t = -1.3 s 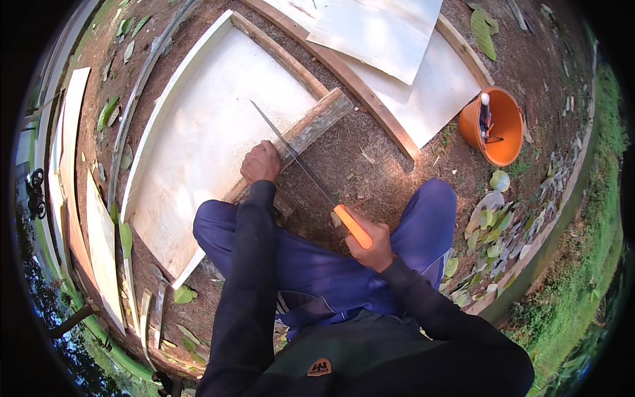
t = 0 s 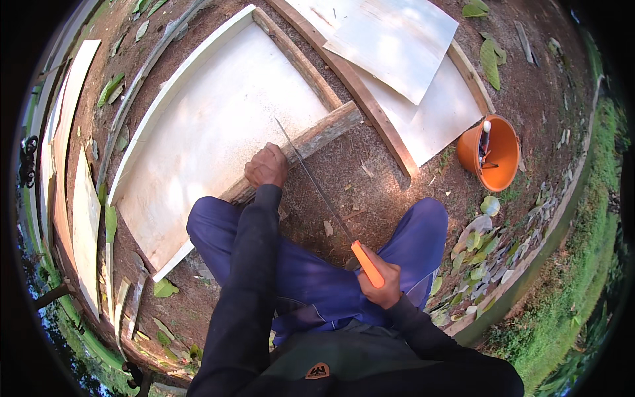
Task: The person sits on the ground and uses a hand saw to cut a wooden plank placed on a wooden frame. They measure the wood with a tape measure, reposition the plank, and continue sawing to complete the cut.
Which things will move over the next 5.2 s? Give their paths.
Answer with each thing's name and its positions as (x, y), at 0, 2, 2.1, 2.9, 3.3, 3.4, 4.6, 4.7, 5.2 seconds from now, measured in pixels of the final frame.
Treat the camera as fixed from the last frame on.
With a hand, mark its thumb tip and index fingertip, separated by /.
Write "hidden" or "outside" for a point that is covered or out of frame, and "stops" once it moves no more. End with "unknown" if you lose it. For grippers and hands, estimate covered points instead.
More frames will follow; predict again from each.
hand saw with orange handle: (335, 215) (302, 173) (310, 188) (296, 145) (303, 153) (312, 175) (304, 144) (312, 162) (323, 182)
long rough wooden plank: (288, 154) (279, 158) (279, 158) (286, 153) (290, 152) (286, 155) (281, 160) (277, 164) (276, 165)
left hand: (271, 143)/(272, 159) (262, 147)/(261, 160) (262, 147)/(261, 160) (269, 142)/(270, 158) (275, 143)/(277, 159) (273, 142)/(277, 159) (281, 146)/(281, 155) (280, 151)/(280, 157) (279, 154)/(277, 153)
right hand: (363, 268)/(362, 242) (327, 226)/(327, 199) (337, 241)/(338, 216) (316, 206)/(318, 177) (328, 208)/(327, 180) (340, 225)/(338, 196) (333, 199)/(330, 173) (339, 213)/(337, 187) (349, 227)/(344, 203)

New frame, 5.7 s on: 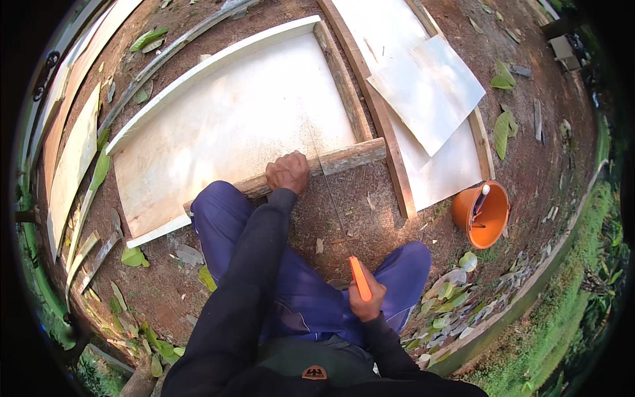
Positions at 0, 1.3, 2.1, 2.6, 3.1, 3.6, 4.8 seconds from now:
hand saw with orange handle: (343, 228) (326, 185) (330, 166) (329, 174) (324, 180) (344, 243) (352, 260)
left hand: (296, 163)/(295, 165) (296, 158)/(293, 163) (316, 182)/(307, 148) (313, 178)/(305, 155) (310, 174)/(295, 158) (310, 177)/(295, 161) (317, 177)/(301, 158)
right hand: (350, 272)/(356, 248) (334, 229)/(340, 205) (335, 207)/(341, 189) (335, 215)/(344, 196) (329, 224)/(338, 201) (348, 293)/(357, 271) (358, 312)/(368, 291)

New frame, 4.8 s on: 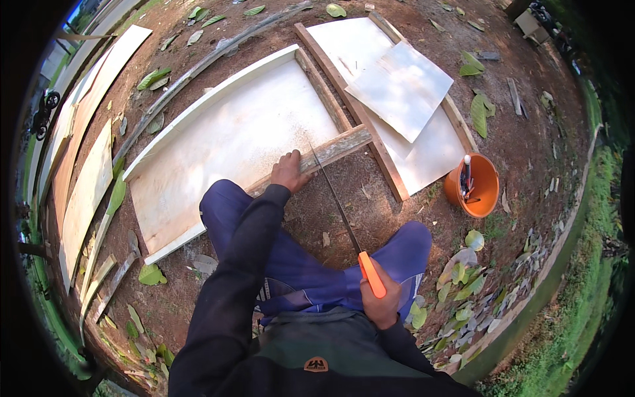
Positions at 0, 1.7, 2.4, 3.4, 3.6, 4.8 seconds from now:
hand saw with orange handle: (349, 228) (334, 199) (330, 194) (342, 220) (319, 167) (322, 163)
left hand: (312, 174)/(296, 160) (302, 183)/(292, 169) (301, 184)/(291, 170) (299, 180)/(289, 167) stops
right hand: (364, 278)/(369, 255) (354, 259)/(357, 234) (344, 236)/(346, 211) (352, 258)/(354, 232) (330, 208)/(335, 188) (331, 212)/(337, 191)

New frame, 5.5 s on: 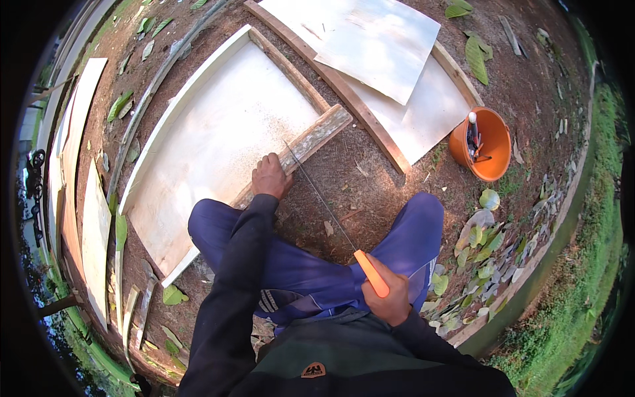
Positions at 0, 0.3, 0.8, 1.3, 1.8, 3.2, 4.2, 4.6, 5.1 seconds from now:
hand saw with orange handle: (339, 226) (330, 213) (346, 228) (323, 193) (305, 166) (366, 154) (346, 166) stops
long rough wooden plank: (272, 172) (271, 172) (275, 177) (274, 172) (274, 169) (227, 116) (229, 216) (226, 220) (208, 252)
short wooden offcut: hidden hidden hidden hidden hidden hidden (350, 195) (378, 221) (365, 218)
left hand: (288, 173)/(274, 162) (289, 175)/(275, 163) (293, 173)/(279, 161) (294, 172)/(279, 160) (293, 169)/(279, 158) (226, 133)/(207, 124) (277, 196)/(275, 183) (285, 202)/(284, 190) (206, 194)/(196, 190)
right hand: (360, 272)/(360, 242) (354, 257)/(351, 229) (368, 267)/(364, 241) (349, 242)/(348, 216) (338, 219)/(335, 195) (348, 205)/(356, 181) (378, 169)/(363, 168) (408, 167)/(399, 157) (377, 189)/(382, 188)

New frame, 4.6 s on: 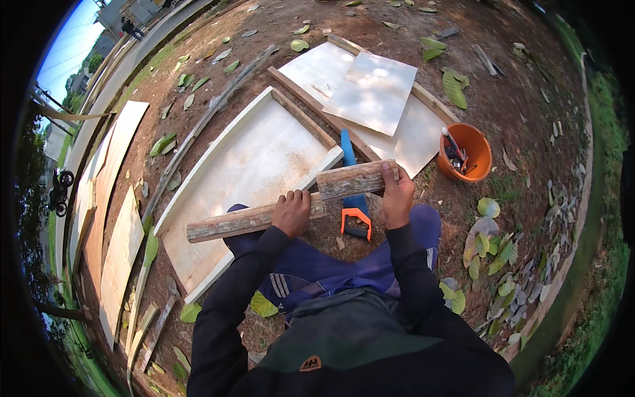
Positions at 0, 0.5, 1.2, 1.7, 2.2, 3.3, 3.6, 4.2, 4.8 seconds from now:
long rough wooden plank: (256, 219) (237, 248) (313, 306) (294, 319) (233, 232) (302, 201) (311, 197) (287, 180) (265, 168)
short wooden offcut: (355, 180) (371, 224) (275, 218) (247, 287) stops
left hand: (303, 209)/(302, 199) (243, 199)/(235, 199) (318, 307)/(310, 311) (303, 318)/(298, 323) (238, 235)/(231, 237) (203, 142)/(246, 113) (216, 136)/(260, 112) (206, 136)/(229, 133) (268, 222)/(265, 217)
right hand: (387, 165)/(382, 162) (380, 208)/(386, 209) (266, 216)/(274, 211) (271, 234)/(269, 219) (374, 235)/(378, 225) (389, 253)/(353, 249) (392, 248)/(350, 258) (348, 246)/(321, 222) (280, 210)/(291, 187)

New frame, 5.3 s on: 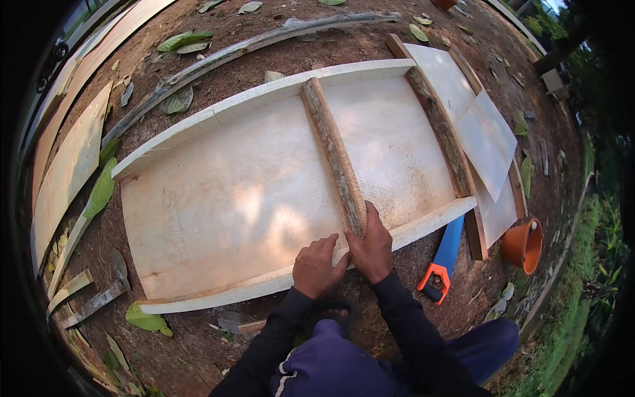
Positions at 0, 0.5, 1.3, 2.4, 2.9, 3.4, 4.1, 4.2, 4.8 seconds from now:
long rough wooden plank: (336, 159) (334, 158) (334, 157) (332, 160) (332, 164) (328, 161) (362, 186) stops
left hand: (347, 256)/(335, 237) (348, 260)/(340, 247) (343, 254)/(334, 248) (337, 158)/(308, 141) (331, 119)/(298, 104) (327, 113)/(292, 105) (363, 202)/(339, 169) (398, 187)/(375, 142) (337, 230)/(322, 204)
right hand: (349, 231)/(367, 202) (343, 227)/(361, 199) (339, 228)/(359, 197) (346, 224)/(366, 196) (342, 230)/(362, 200) (333, 222)/(354, 195) (385, 236)/(405, 218) (386, 237)/(405, 219) (398, 238)/(403, 222)

